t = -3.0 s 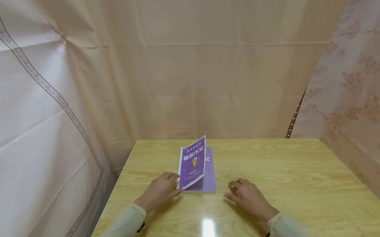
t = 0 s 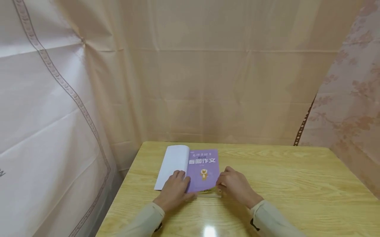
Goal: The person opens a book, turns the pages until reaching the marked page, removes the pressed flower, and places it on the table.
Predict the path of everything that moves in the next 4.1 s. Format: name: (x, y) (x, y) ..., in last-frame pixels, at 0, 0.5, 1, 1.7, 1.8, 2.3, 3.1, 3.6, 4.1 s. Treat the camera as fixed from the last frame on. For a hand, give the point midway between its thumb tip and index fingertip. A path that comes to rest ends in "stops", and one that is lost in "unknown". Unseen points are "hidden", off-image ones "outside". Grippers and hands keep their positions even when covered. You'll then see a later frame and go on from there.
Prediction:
left hand: (193, 188) (189, 180) (182, 166) (186, 182) (187, 183) (194, 191) (183, 166) (186, 183) (188, 186)
right hand: (217, 187) (214, 177) (214, 194) (217, 191) (217, 190) (216, 186) (214, 193) stops

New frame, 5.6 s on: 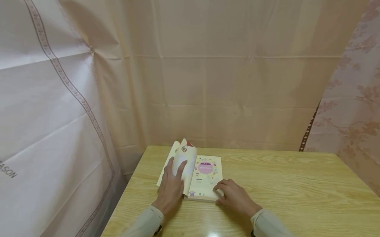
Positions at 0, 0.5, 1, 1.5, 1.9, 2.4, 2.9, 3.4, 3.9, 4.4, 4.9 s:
left hand: (184, 170) (186, 185) (189, 185) (191, 188) (194, 195) (195, 192) (185, 170) (188, 185) (190, 190) (195, 197) (191, 179)
right hand: (216, 196) (217, 198) (218, 197) (217, 196) (218, 196) (216, 187) (216, 195) (216, 200) (218, 197) (218, 194) (217, 187)

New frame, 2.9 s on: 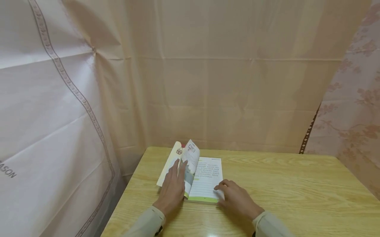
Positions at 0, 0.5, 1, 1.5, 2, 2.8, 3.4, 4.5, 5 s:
left hand: (185, 171) (188, 187) (190, 191) (195, 199) (191, 180) (184, 185) (185, 184) (195, 191) (188, 173)
right hand: (216, 197) (217, 201) (218, 199) (218, 196) (217, 188) (217, 201) (219, 199) (218, 186) (217, 197)

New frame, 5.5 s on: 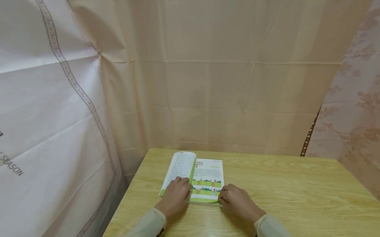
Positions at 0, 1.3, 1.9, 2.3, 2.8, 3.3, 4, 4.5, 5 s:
left hand: (191, 190) (198, 197) (189, 175) (187, 179) (190, 190) (192, 194) (197, 200) (194, 191) (186, 181)
right hand: (219, 202) (218, 197) (218, 198) (219, 202) (220, 203) (220, 201) (220, 200) (220, 188) (218, 201)

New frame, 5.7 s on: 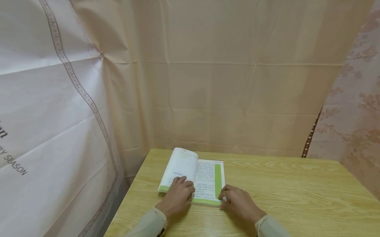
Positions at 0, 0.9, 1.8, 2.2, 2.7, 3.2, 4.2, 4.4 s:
left hand: (193, 193) (198, 200) (192, 179) (191, 177) (191, 188) (194, 194) (200, 199) (200, 199)
right hand: (220, 203) (221, 199) (220, 194) (219, 203) (220, 203) (221, 202) stops

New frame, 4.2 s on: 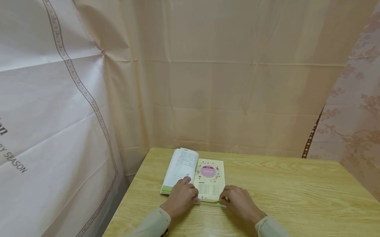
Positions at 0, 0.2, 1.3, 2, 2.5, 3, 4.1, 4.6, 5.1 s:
left hand: (199, 198) (200, 198) (191, 177) (192, 189) (192, 189) (198, 196) (190, 172) (187, 183) (193, 192)

